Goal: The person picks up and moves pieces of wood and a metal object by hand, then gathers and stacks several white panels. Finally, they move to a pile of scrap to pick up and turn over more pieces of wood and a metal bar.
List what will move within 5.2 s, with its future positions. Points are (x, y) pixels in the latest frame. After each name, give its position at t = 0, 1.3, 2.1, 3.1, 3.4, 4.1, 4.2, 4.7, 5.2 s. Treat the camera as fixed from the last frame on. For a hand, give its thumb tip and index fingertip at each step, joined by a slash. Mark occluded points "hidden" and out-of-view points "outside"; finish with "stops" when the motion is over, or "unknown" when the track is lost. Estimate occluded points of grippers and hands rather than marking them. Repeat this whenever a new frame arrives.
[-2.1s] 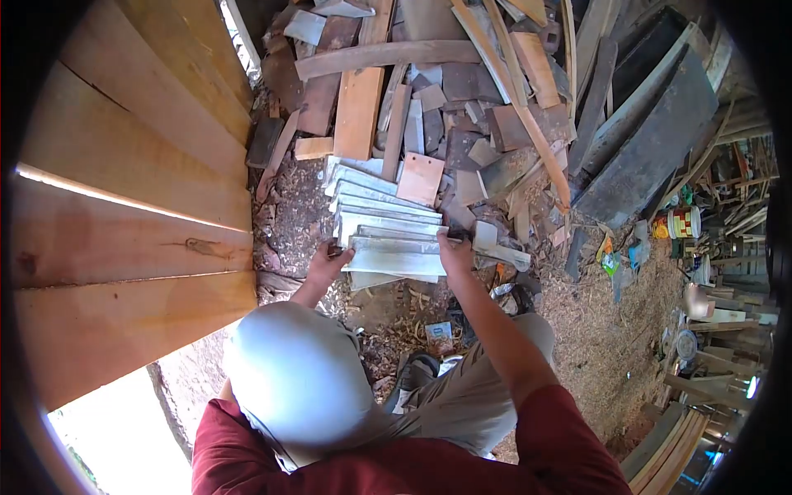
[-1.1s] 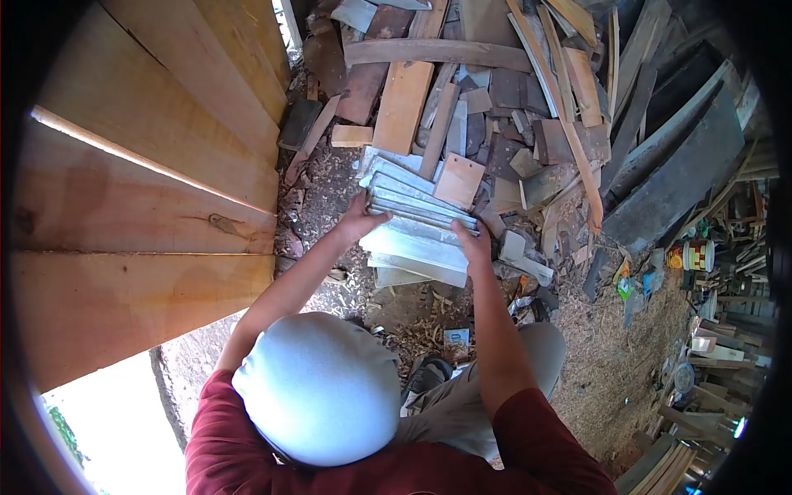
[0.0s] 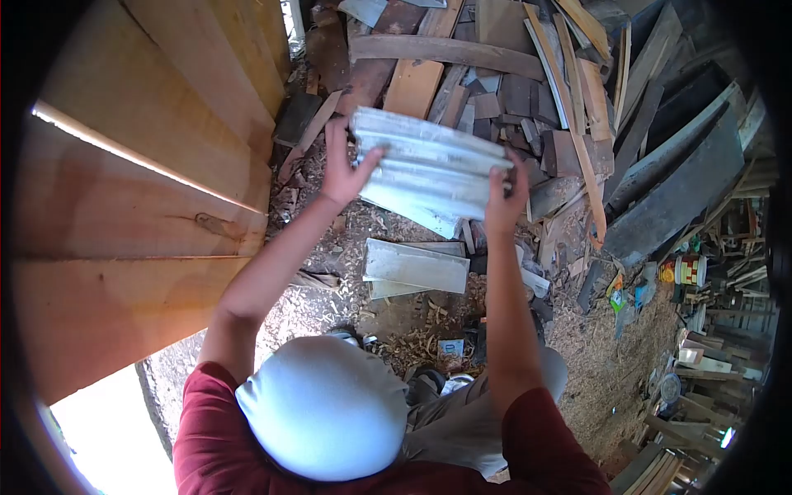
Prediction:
thick stack of white panels: (428, 161) (396, 145) (276, 194) (266, 199) stops
small bunch of narrow white panels: (427, 219) (427, 219) (427, 219) (370, 213) (378, 219) (360, 157) (346, 168) (368, 177) (368, 177)
bunch of wide white panels: (416, 267) (416, 267) (416, 267) (416, 267) (407, 266) (407, 269) (406, 271) (380, 281) (371, 224)
left hand: (381, 152)/(356, 119) (335, 134)/(357, 136) (249, 251)/(258, 250) (363, 276)/(360, 274) (379, 272)/(378, 276) (369, 276)/(371, 276) (368, 280)/(369, 278) (334, 296)/(334, 291) (309, 203)/(314, 199)
right hand: (491, 169)/(507, 155) (447, 109)/(464, 102) (293, 135)/(312, 109) (378, 228)/(381, 180) (392, 237)/(398, 195) (360, 138)/(367, 130) (355, 146)/(359, 142) (438, 228)/(441, 224) (406, 260)/(410, 247)

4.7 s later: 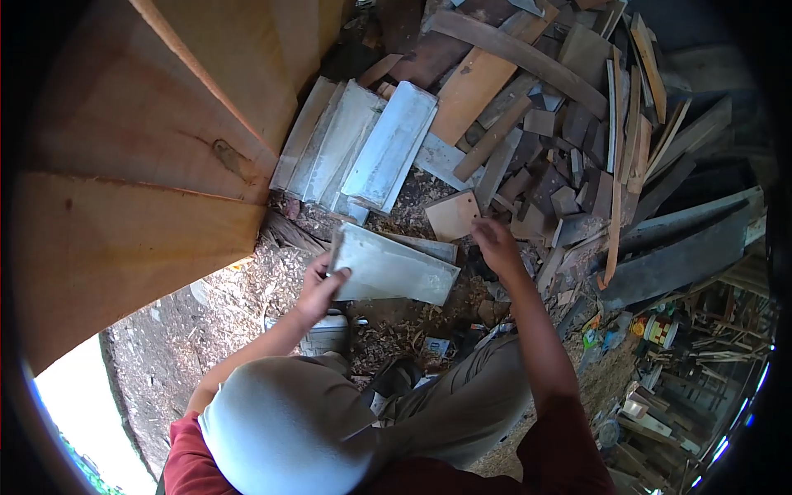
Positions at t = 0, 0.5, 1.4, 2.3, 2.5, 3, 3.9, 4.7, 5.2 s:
bunch of wide white panels: (394, 266) (401, 203) (372, 120) stops
square wood block with holes: (453, 215) (453, 215) (453, 216) (507, 110) (449, 155) stops
white L-shaped wood piece: (523, 283) (523, 283) (523, 283) (523, 283) (523, 283) (523, 283) (521, 285) (528, 234) (533, 179)
left hand: (348, 273)/(347, 267) (354, 164)/(354, 160) (377, 157)/(359, 115) (360, 153)/(342, 120) (373, 165)/(350, 121) (379, 168)/(358, 123) (384, 171)/(372, 129) stops
right hand: (470, 228)/(471, 224) (437, 255)/(440, 240) (458, 220)/(481, 214) (549, 152)/(544, 153) (539, 186)/(536, 183) (524, 217)/(521, 213) (519, 299)/(533, 295) (552, 267)/(560, 237) (612, 227)/(604, 216)

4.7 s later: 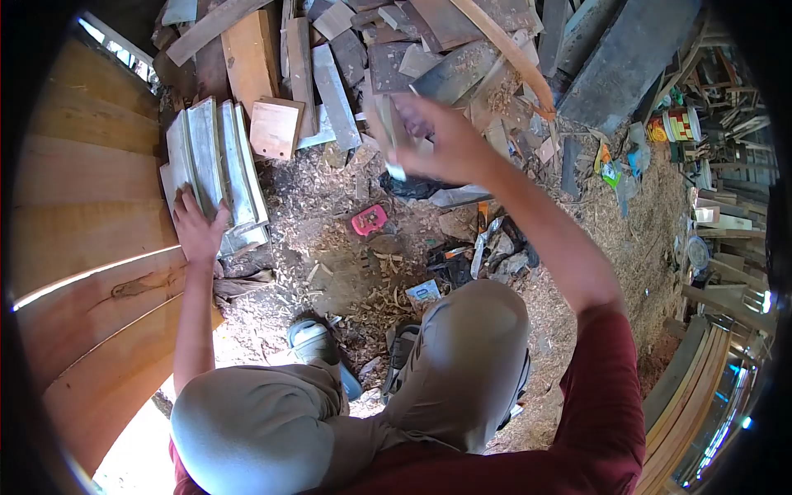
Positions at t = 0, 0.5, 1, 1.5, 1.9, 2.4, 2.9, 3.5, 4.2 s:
white L-shaped wood piece: (390, 130) (359, 75) (334, 34) stops
crumpled black bag: (415, 187) (415, 187) (437, 174) (424, 201) outside hidden hidden hidden hidden
long orange wood strip: (510, 49) (510, 49) (510, 49) (510, 49) (510, 49) outside outside outside outside
left hand: (221, 202)/(185, 185) (220, 203)/(183, 189) (220, 202)/(183, 186) (219, 203)/(182, 187) (218, 204)/(180, 187) (218, 203)/(179, 187) (212, 208)/(179, 190) (205, 324)/(198, 323) unknown
right hand: (394, 155)/(394, 110) (429, 41)/(414, 40) (410, 206)/(414, 180) (425, 253)/(415, 220) (466, 42)/(483, 19) (499, 117)/(505, 82) unknown

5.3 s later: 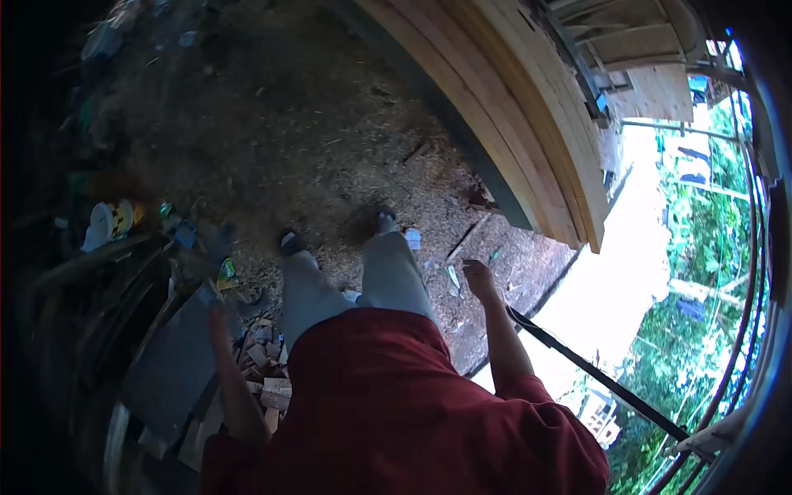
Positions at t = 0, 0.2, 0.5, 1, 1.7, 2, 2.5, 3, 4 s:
short flat wood slat: (415, 151) (415, 151) (415, 151) (416, 150) (428, 186) (424, 225) (411, 236) (412, 239) (414, 243)
left hand: (224, 305)/(222, 307) (222, 251)/(219, 245) (327, 182)/(324, 180) (368, 197)/(366, 192) (424, 189)/(422, 187) (417, 226)/(413, 225) (403, 237)/(398, 237) (403, 241)/(399, 240) (405, 245)/(403, 244)
right hand: (467, 266)/(466, 260) (468, 245)/(466, 242) (427, 189)/(427, 185) (404, 161)/(407, 159) (442, 203)/(441, 193) (461, 237)/(460, 236) (461, 234)/(469, 237) (475, 246)/(476, 246) (481, 282)/(484, 282)

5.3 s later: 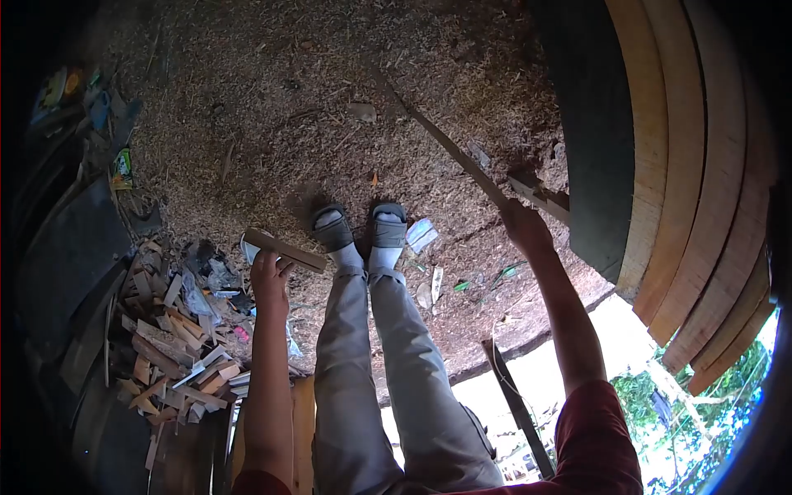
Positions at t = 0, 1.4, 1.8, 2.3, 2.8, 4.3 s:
short flat wood slat: (285, 250) (267, 244) (261, 242) (255, 235) (237, 261) (243, 401)
long thin wooden stick: (455, 151) (399, 198) (443, 101) (419, 77) stops
dark flat wood plank: hidden (351, 80) (351, 80) (349, 85) (350, 84) (242, 318)
left hand: (272, 248)/(276, 244) (256, 244)/(258, 237) (247, 241)/(250, 236) (245, 238)/(247, 231) (229, 265)/(231, 259) (238, 408)/(241, 399)
right hand: (501, 212)/(510, 212) (458, 261)/(464, 258) (457, 173)/(464, 160) (374, 134)/(389, 114) (379, 124)/(395, 106) (295, 294)/(302, 268)

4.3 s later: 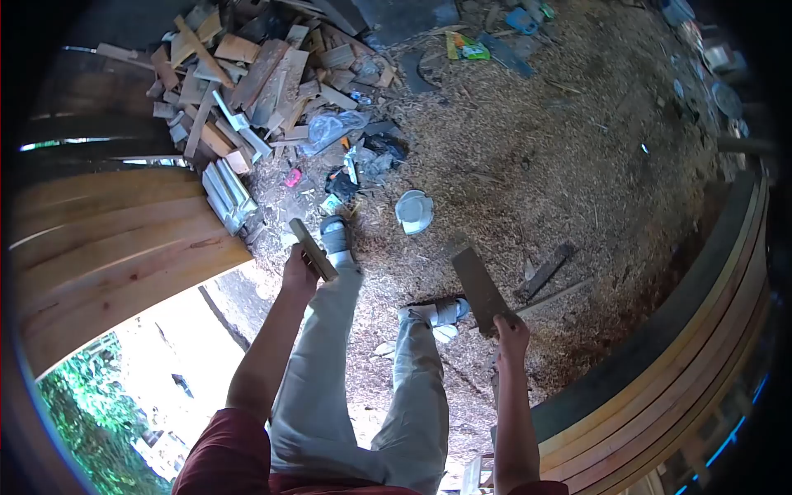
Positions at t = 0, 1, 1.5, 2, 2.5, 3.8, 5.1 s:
long thin wooden stick: (553, 298) (553, 298) (553, 298) (553, 298) (553, 298) (533, 305) (585, 248)
dark flat wood plank: (480, 287) (280, 165) (259, 92) (252, 5) hidden hidden hidden
left hand: (301, 242)/(312, 244) (180, 174)/(191, 170) (215, 226)/(225, 228) (195, 216)/(204, 218) (220, 217)/(222, 221) (412, 266)/(409, 265) (472, 247)/(475, 245)
right hand: (497, 318)/(503, 313) (310, 191)/(325, 189) (273, 97)/(280, 100) (292, 24)/(305, 31) (441, 213)/(442, 217) (496, 314)/(501, 322) (579, 290)/(573, 291)

